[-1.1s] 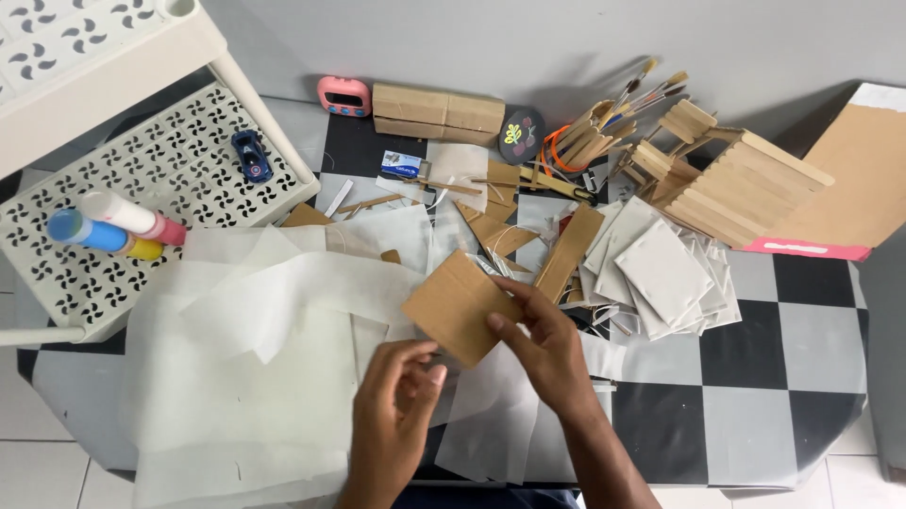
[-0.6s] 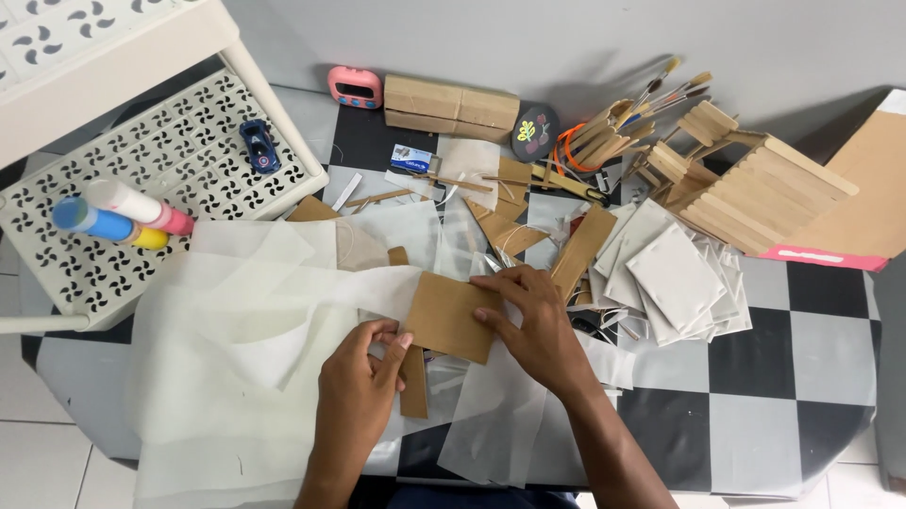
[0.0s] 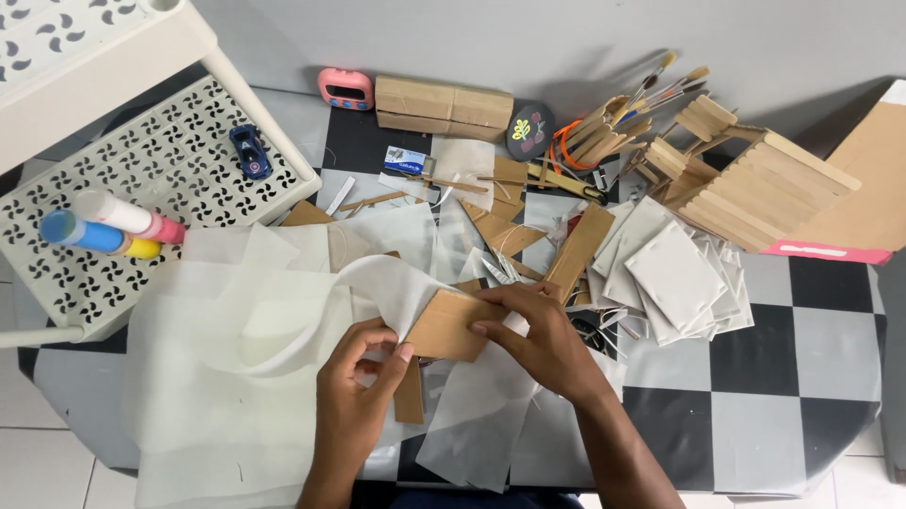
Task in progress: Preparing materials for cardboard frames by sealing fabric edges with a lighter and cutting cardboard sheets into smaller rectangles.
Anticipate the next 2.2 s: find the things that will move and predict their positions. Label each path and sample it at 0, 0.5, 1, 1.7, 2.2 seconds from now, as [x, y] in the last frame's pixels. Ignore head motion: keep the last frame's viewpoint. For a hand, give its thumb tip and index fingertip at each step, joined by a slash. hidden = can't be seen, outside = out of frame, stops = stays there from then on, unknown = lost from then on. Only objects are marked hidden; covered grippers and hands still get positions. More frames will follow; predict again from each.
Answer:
square brown cardboard piece: [453, 325] [454, 316] [449, 315] [442, 320] [436, 355]
large white fabric sheet: [258, 365] [253, 371] [255, 375] [252, 378] [250, 388]
left hand: [406, 350]/[403, 349] [412, 340]/[397, 314] [422, 342]/[399, 311] [418, 345]/[396, 317] [406, 375]/[387, 346]
right hand: [476, 324]/[475, 303] [478, 318]/[477, 306] [478, 317]/[482, 308] [466, 328]/[478, 320] [476, 369]/[484, 353]

